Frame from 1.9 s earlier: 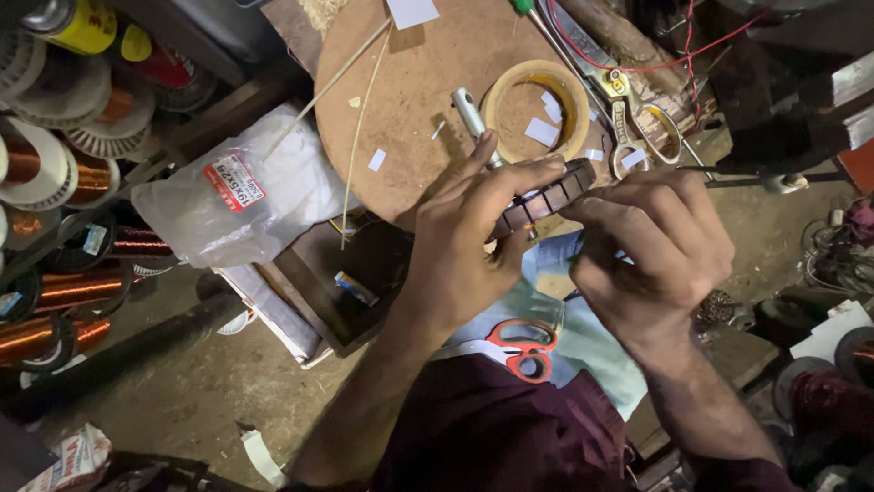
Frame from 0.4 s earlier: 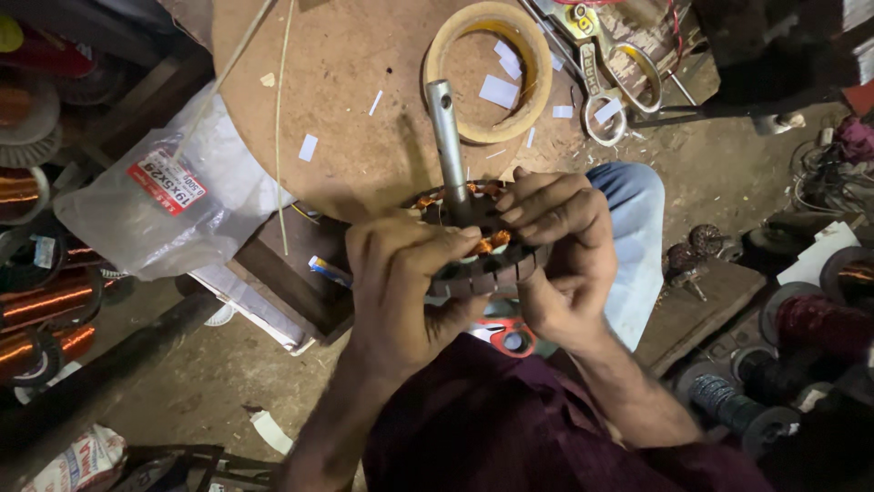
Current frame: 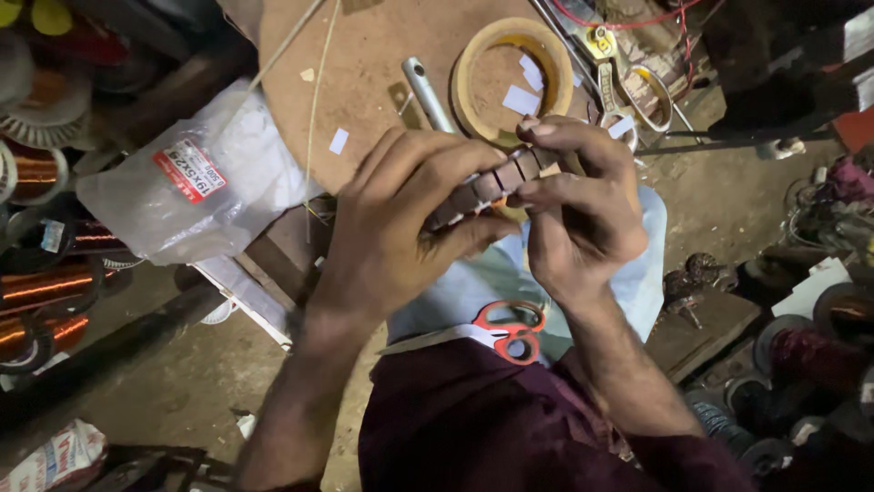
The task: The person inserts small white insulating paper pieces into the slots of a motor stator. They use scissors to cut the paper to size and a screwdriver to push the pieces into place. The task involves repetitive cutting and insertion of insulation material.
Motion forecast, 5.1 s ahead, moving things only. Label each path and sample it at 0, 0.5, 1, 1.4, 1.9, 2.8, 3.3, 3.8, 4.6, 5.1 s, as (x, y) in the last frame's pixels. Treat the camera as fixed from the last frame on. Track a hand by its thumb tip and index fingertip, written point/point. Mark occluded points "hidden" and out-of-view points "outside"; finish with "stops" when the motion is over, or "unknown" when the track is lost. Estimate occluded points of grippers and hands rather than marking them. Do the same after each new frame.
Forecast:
motor stator with copper windings and shaft: (485, 186) (456, 146) (457, 145) (470, 159) (480, 169) (512, 196) stops
left hand: (509, 233)/(488, 151) (478, 173)/(446, 103) (478, 177)/(453, 99) (493, 185)/(467, 115) (497, 204)/(484, 125) (493, 223)/(510, 162) (495, 225)/(516, 159) stops
right hand: (530, 182)/(534, 185) (502, 146)/(494, 142) (503, 159)/(490, 155) (512, 164)/(513, 163) (532, 207)/(508, 210) (551, 208)/(555, 204) (566, 223)/(552, 213) (552, 207)/(554, 217) (559, 215)/(554, 217) (556, 218)/(543, 224)

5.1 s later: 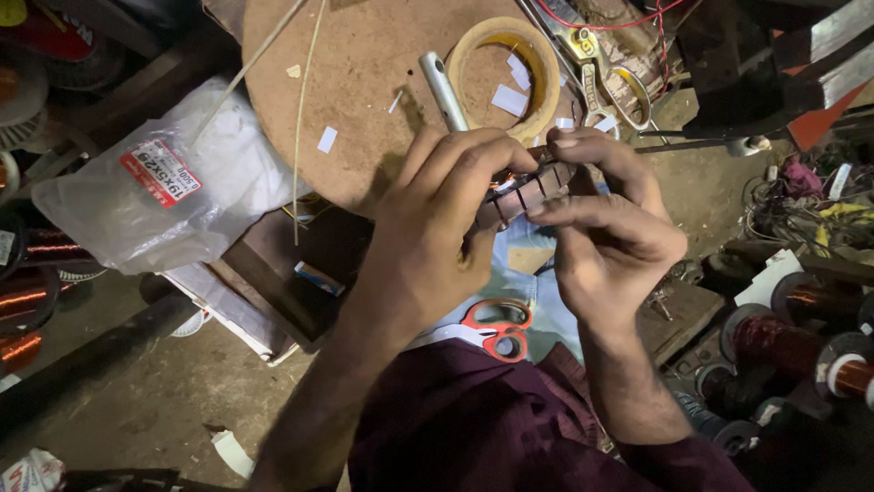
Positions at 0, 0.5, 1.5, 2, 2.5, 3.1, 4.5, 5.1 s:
motor stator with copper windings and shaft: (508, 189) (496, 202) (492, 221) (485, 230) (492, 235) (492, 225) (489, 220) (493, 212)
green-handled screwdriver: (535, 21) (535, 21) (535, 21) (535, 21) (554, 20) (763, 77) (748, 304) (726, 287)
left hand: (488, 218)/(517, 148) (506, 239)/(500, 174) (478, 249)/(483, 198) (521, 265)/(487, 208) (510, 289)/(500, 229) (511, 275)/(497, 216) (523, 250)/(491, 193) (522, 241)/(494, 188)
right hand: (551, 210)/(540, 215) (523, 219)/(554, 171) (513, 244)/(545, 215) (522, 239)/(529, 215) (587, 75)/(584, 43) (656, 136)/(694, 104) (660, 247)/(704, 235) (608, 242)/(648, 240)

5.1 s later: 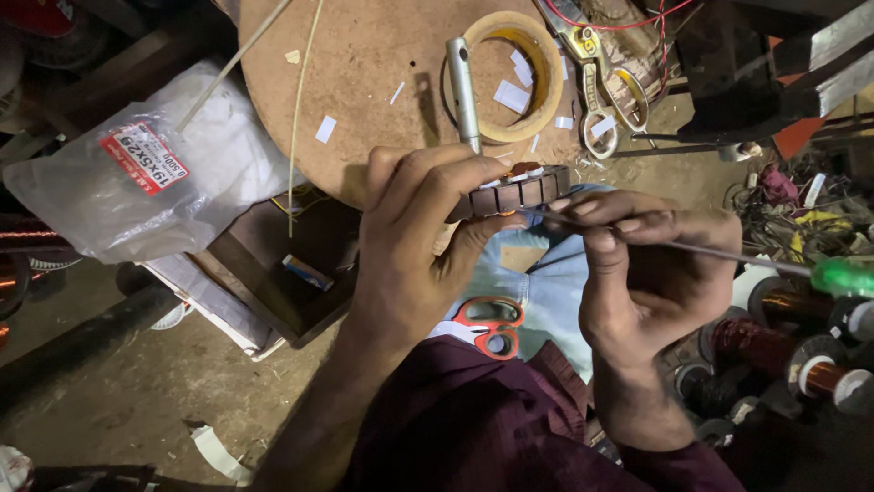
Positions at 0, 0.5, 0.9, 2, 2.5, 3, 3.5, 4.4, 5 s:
motor stator with copper windings and shaft: (494, 190) (494, 188) (495, 189) (499, 187) (497, 184) (480, 194) (478, 230) (484, 212) (495, 211)
green-handled screwdriver: (731, 256) (724, 209) (719, 213) (720, 213) (726, 210) outside hidden hidden hidden
left hand: (521, 222)/(497, 165) (520, 211)/(499, 164) (516, 207)/(496, 165) (512, 204)/(498, 158) (509, 202)/(494, 159) (500, 228)/(473, 170) (452, 258)/(456, 205) (507, 289)/(481, 181) (519, 327)/(482, 175)
right hand: (605, 225)/(644, 224) (603, 198)/(642, 193) (592, 205)/(629, 199) (609, 210)/(650, 203) (593, 207)/(635, 195) (607, 102)/(625, 66) (493, 262)/(506, 204) (487, 238)/(507, 189) (497, 237)/(530, 198)

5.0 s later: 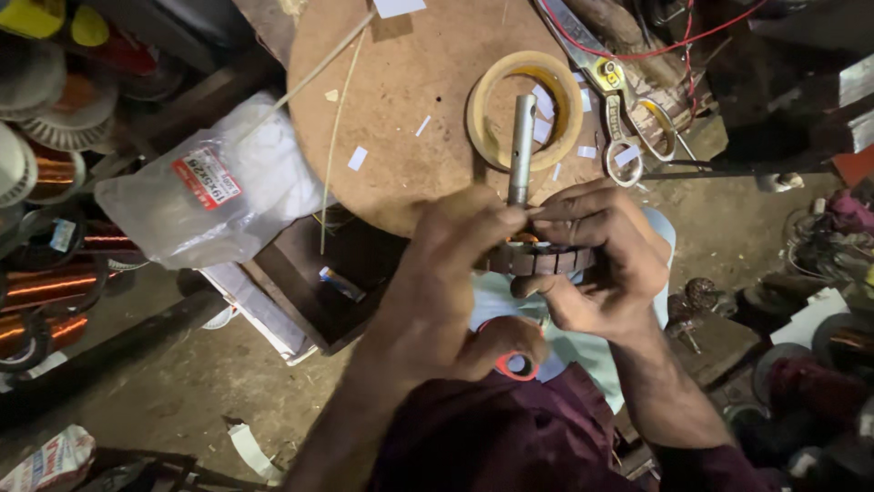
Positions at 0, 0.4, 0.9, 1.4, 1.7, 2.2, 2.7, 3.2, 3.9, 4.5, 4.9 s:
motor stator with copper windings and shaft: (519, 243) (539, 251) (541, 264) (500, 253) (507, 249) (522, 254) (506, 260) (509, 266) (529, 246) (525, 253) (507, 256)
left hand: (541, 358)/(505, 211) (491, 262)/(504, 208) (499, 270)/(491, 272) (483, 283)/(490, 273) (480, 261)/(473, 232) (499, 251)/(488, 226) (492, 282)/(490, 282) (515, 287)/(520, 285) (501, 251)/(497, 212) (500, 247)/(497, 226) (481, 271)/(471, 263)
right hand: (522, 267)/(555, 229) (534, 282)/(563, 229) (551, 293)/(582, 237) (520, 267)/(534, 231) (514, 274)/(538, 226) (534, 269)/(564, 233) (529, 272)/(538, 229) (530, 286)/(551, 254) (530, 271)/(553, 217) (548, 265)/(560, 229) (543, 267)/(548, 224)

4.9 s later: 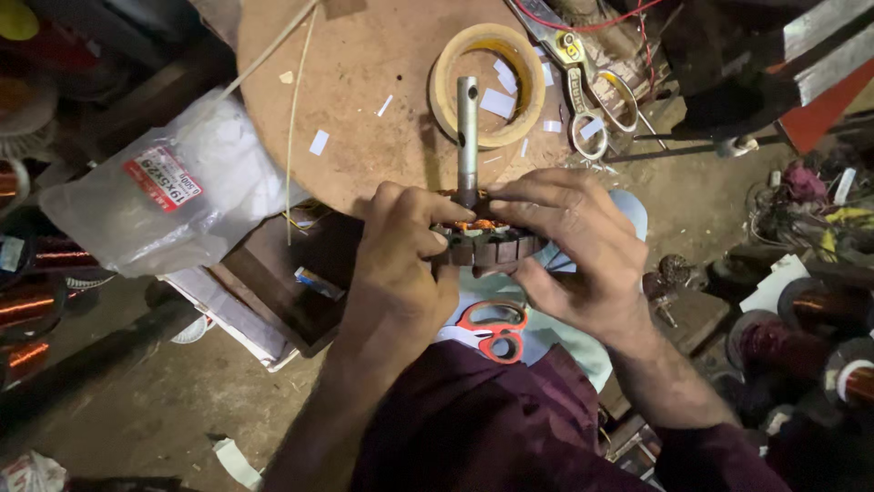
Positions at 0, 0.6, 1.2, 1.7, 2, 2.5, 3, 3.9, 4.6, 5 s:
motor stator with copper windings and shaft: (475, 235) (490, 232) (503, 237) (495, 242) (476, 244) (494, 241) (509, 233) (459, 243) (485, 236) (497, 242)
left hand: (452, 254)/(439, 245) (467, 249)/(466, 231) (474, 246)/(485, 219) (482, 259)/(464, 253) (460, 265)/(459, 259) (476, 252)/(450, 232) (495, 247)/(442, 200) (443, 249)/(444, 243) (473, 245)/(470, 211) (458, 248)/(473, 216)
right hand: (512, 243)/(513, 198) (521, 243)/(526, 205) (519, 253)/(532, 206) (523, 256)/(529, 214) (507, 265)/(511, 218) (515, 253)/(529, 219) (525, 261)/(542, 209) (493, 250)/(495, 211) (518, 245)/(525, 205) (521, 256)/(530, 214)

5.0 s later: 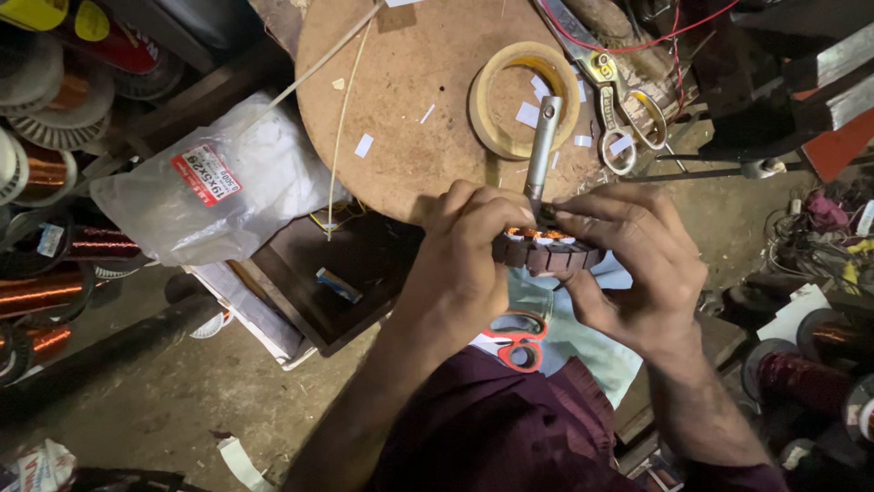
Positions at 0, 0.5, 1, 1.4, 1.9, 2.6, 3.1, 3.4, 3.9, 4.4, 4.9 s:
motor stator with copper windings and shaft: (535, 241) (523, 243) (517, 246) (520, 248) (540, 247) (571, 237) (564, 252) (557, 261) (629, 285) (617, 276) (518, 155)
roll of masking tape: (526, 101) (526, 101) (526, 101) (526, 101) (526, 101) (526, 101) (526, 101) (526, 101) (524, 98) (452, 160) (449, 150)
left hand: (495, 244)/(517, 213) (499, 255)/(516, 250) (504, 249)/(515, 238) (496, 266)/(521, 249) (511, 253)/(500, 223) (554, 248)/(525, 203) (535, 260)/(528, 225) (537, 285)/(550, 261) (520, 173)/(521, 111) (458, 217)/(459, 192) (431, 223)/(413, 175)
right hand: (557, 256)/(570, 215) (555, 255)/(562, 215) (545, 266)/(550, 225) (552, 267)/(554, 234) (568, 262)/(576, 228) (577, 257)/(606, 214) (566, 289)/(593, 245) (613, 224)/(614, 160) (691, 267)/(697, 250) (690, 279)/(701, 262) (582, 144)/(593, 119)

